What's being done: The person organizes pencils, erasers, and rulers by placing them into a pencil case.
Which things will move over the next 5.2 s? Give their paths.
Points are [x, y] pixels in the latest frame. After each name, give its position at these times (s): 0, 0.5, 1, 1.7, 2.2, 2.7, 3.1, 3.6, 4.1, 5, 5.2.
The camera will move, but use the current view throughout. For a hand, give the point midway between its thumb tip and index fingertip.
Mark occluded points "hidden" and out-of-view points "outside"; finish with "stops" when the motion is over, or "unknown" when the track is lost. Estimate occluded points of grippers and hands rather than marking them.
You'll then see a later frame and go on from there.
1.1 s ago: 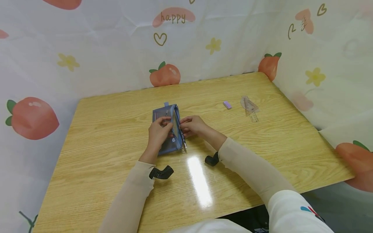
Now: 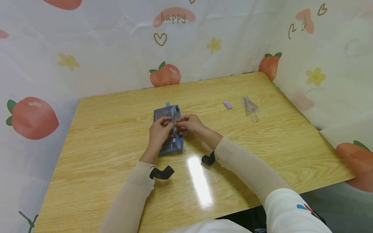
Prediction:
purple eraser: [228, 105] [228, 105] [228, 105] [226, 105] [223, 107] [217, 108] [210, 108] [199, 112] [188, 114] [177, 119] [177, 120]
right hand: [174, 123] [197, 107] [228, 97] [225, 104] [223, 103] [217, 104] [209, 105] [198, 109] [187, 111] [176, 116] [176, 117]

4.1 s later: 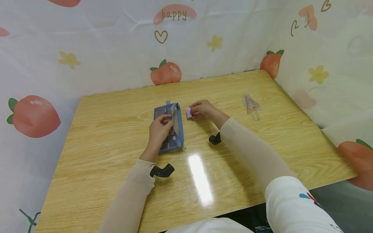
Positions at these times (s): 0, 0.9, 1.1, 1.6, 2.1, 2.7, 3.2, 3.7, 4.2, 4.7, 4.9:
purple eraser: [189, 113] [178, 117] stops
clear triangle ruler: [251, 105] [251, 105] [251, 105] [251, 105] [251, 105] [251, 105] [249, 105] [249, 104] [247, 104] [241, 104] [239, 104]
right hand: [188, 109] [177, 115] [176, 115] [176, 116] [196, 104] [248, 95] [255, 102] [254, 103] [250, 98] [245, 96] [243, 97]

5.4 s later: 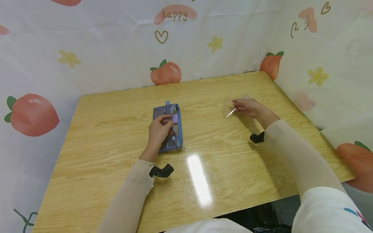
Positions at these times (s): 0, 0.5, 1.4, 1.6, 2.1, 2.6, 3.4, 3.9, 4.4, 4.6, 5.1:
clear triangle ruler: [229, 107] [215, 112] [196, 120] [192, 121] [184, 121] [178, 123] [176, 124] stops
right hand: [233, 102] [221, 106] [201, 113] [197, 115] [189, 117] [181, 118] [176, 121] [195, 113] [245, 98] [252, 100] [249, 103]

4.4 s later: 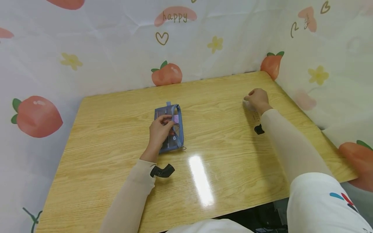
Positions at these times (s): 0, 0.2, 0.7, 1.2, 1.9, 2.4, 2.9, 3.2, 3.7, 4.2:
clear protractor: [248, 104] [248, 104] [249, 103] [250, 104] [243, 104] [233, 107] [223, 109] [217, 111] [209, 115] [199, 120]
right hand: [245, 98] [253, 100] [250, 103] [252, 101] [243, 100] [235, 102] [225, 103] [219, 104] [212, 110] [203, 115]

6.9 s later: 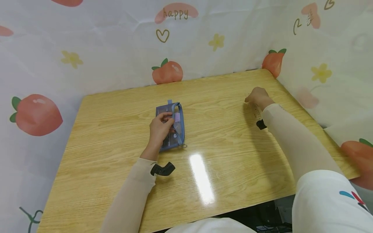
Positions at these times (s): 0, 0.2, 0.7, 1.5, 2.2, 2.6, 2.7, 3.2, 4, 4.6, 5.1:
clear straight ruler: [255, 109] [255, 109] [255, 109] [251, 105] [250, 104] [250, 104] [249, 104] [250, 106] [243, 109] [231, 114] [220, 119]
right hand: [248, 101] [249, 102] [249, 104] [250, 104] [249, 105] [248, 105] [249, 105] [248, 102] [240, 103] [229, 107] [219, 111]

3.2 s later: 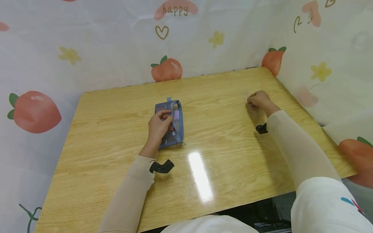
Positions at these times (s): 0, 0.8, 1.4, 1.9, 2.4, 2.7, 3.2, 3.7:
clear straight ruler: [249, 104] [242, 107] [231, 112] [220, 116] [209, 118] [202, 121] [193, 123] hidden
right hand: [248, 100] [239, 101] [229, 105] [218, 109] [208, 111] [200, 114] [191, 115] unknown

